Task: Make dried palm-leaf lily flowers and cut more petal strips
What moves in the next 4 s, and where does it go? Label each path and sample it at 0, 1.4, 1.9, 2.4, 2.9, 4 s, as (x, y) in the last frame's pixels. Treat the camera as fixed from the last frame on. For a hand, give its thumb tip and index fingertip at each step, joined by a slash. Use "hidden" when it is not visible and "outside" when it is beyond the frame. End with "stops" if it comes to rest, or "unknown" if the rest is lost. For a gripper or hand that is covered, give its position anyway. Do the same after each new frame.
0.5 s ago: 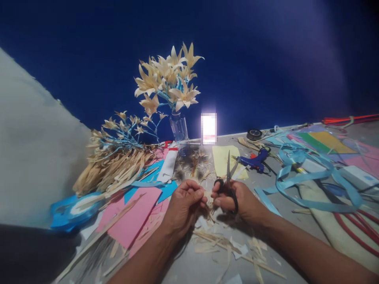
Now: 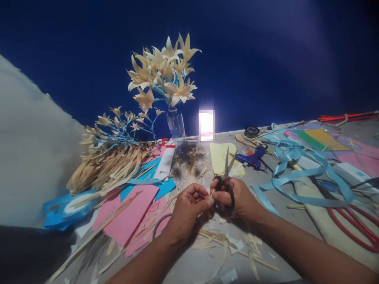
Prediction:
black-handled scissors: (226, 181) (225, 181) (209, 197) (207, 200) (207, 199) (208, 196)
small dried leaf petal: (211, 194) (211, 198) (193, 181) stops
left hand: (215, 199)/(205, 197) (213, 199)/(207, 202) (198, 185)/(193, 188) (198, 186)/(193, 188) (201, 187)/(196, 188) (199, 188)/(193, 189)
right hand: (211, 195)/(212, 186) (212, 199)/(214, 191) (205, 205)/(208, 219) (202, 213)/(213, 226) (204, 210)/(209, 222) (206, 206)/(215, 222)

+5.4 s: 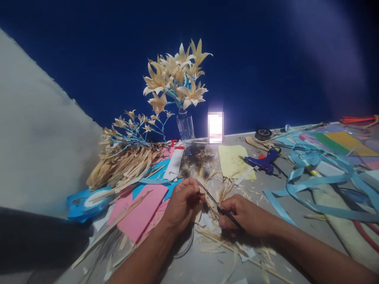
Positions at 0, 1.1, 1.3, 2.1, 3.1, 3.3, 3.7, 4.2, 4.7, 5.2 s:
black-handled scissors: (219, 207) (232, 194) (236, 195) (239, 191) (246, 166) (246, 166) (245, 167) (246, 164) (241, 171) (241, 172)
small dried leaf petal: (200, 185) (222, 209) (224, 216) (222, 207) (209, 152) hidden hidden hidden hidden hidden
pointed dried palm leaf: hidden (206, 193) (206, 193) (206, 193) (206, 193) (206, 193) (206, 193) (206, 193) (204, 197) (202, 180)
left hand: (203, 188)/(197, 190) (224, 208)/(218, 209) (227, 215)/(217, 216) (222, 204)/(220, 206) (209, 148)/(208, 149) (204, 147)/(205, 148) (194, 181)/(191, 187) (200, 187)/(196, 185) (206, 190)/(199, 180) (201, 180)/(199, 177)
right hand: (216, 225)/(231, 231) (217, 214)/(224, 206) (221, 222)/(229, 213) (223, 212)/(229, 203) (233, 177)/(237, 177) unknown

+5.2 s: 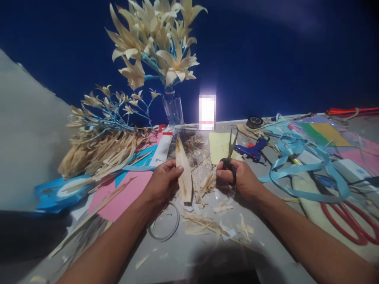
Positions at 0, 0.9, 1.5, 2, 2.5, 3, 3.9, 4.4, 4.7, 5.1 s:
black-handled scissors: (229, 161) (214, 182) (227, 162) (223, 167) (247, 152) (209, 200) (239, 194) hidden hidden hidden
pointed dried palm leaf: (184, 174) (204, 189) (222, 189) (222, 184) (220, 194) (201, 203) (218, 199) (214, 210) (205, 220) (199, 225)
left hand: (187, 169)/(186, 166) (213, 195)/(212, 193) (171, 165)/(163, 157) (213, 188)/(205, 192) (198, 194)/(193, 193) (204, 203)/(200, 198) (211, 191)/(202, 195) (213, 201)/(201, 200) (203, 209)/(196, 203) (209, 208)/(201, 203)
right hand: (215, 172)/(219, 170) (208, 193)/(210, 187) (214, 173)/(218, 174) (210, 183)/(212, 181) (228, 168)/(228, 165) (208, 210)/(203, 203) (242, 199)/(241, 199) (205, 199)/(213, 192) (238, 195)/(234, 187) (222, 206)/(219, 198)

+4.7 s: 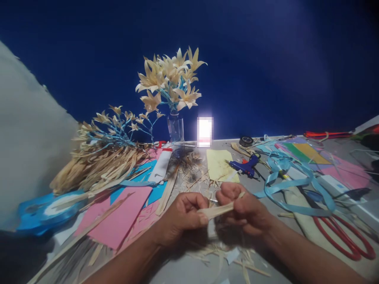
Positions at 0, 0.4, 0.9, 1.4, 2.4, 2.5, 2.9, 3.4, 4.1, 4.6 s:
pointed dried palm leaf: (217, 211) (211, 214) (211, 230) (212, 217) (203, 195) (209, 198) (214, 199) (215, 202) (213, 203) (215, 215)
left hand: (208, 219)/(200, 215) (212, 220)/(203, 216) (205, 233)/(202, 226) (213, 217)/(211, 218) (210, 207)/(201, 213) (212, 212)/(202, 216) (214, 215)/(208, 214) (211, 215)/(204, 218) (207, 216)/(200, 217) (210, 228)/(202, 227)
right hand: (238, 202)/(234, 197) (225, 215)/(221, 209) (235, 248)/(230, 230) (219, 225)/(217, 211) (206, 206)/(208, 201) (206, 209)/(208, 201) (206, 210)/(209, 201) (228, 201)/(217, 193) (233, 189)/(219, 184) (235, 193)/(232, 191)

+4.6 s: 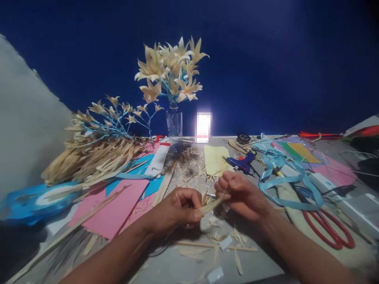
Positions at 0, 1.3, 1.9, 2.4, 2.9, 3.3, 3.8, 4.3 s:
black-handled scissors: hidden (232, 202) (233, 196) (222, 195) (210, 193) (212, 193) (215, 203) (214, 207)
pointed dried palm leaf: (211, 206) (198, 208) (192, 201) (197, 196) (197, 197) (195, 202) (194, 190) (193, 192)
left hand: (206, 218)/(197, 217) (206, 198)/(198, 200) (200, 192)/(194, 190) (202, 182)/(195, 182) (203, 185)/(198, 179) (202, 185)/(197, 184) (199, 191)/(190, 178) (196, 184)/(192, 180)
right hand: (231, 186)/(228, 184) (238, 197)/(239, 199) (245, 202)/(244, 204) unknown

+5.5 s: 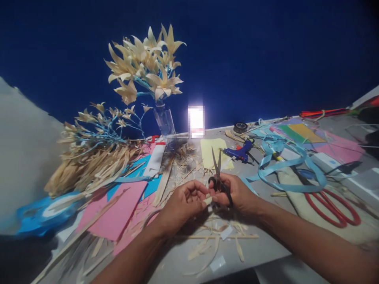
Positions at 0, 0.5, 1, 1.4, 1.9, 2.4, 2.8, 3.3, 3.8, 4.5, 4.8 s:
black-handled scissors: (218, 178) (214, 178) (210, 196) (210, 198) (212, 203) (213, 201) (213, 200) (223, 177) (224, 179) stops
pointed dried palm leaf: (208, 200) (200, 187) (186, 183) (186, 185) (183, 186) (185, 187) (187, 187) (206, 190) (209, 192) (208, 194) (206, 191)
left hand: (212, 202)/(207, 194) (199, 189)/(195, 191) (187, 185)/(183, 187) (186, 186)/(183, 186) (186, 189)/(180, 190) (189, 188)/(181, 189) (189, 187)/(182, 190) (205, 193)/(201, 195) (208, 193)/(203, 196) (207, 193)/(202, 197) (210, 196)/(204, 195)
right hand: (211, 199)/(210, 187) (211, 195)/(211, 192) (212, 216)/(219, 215) (210, 217)/(220, 218) (213, 222)/(225, 220) (214, 220)/(228, 219) (214, 214)/(228, 218) (211, 197)/(212, 187) (210, 197)/(213, 188) (210, 196)/(213, 186) (207, 197)/(212, 189)

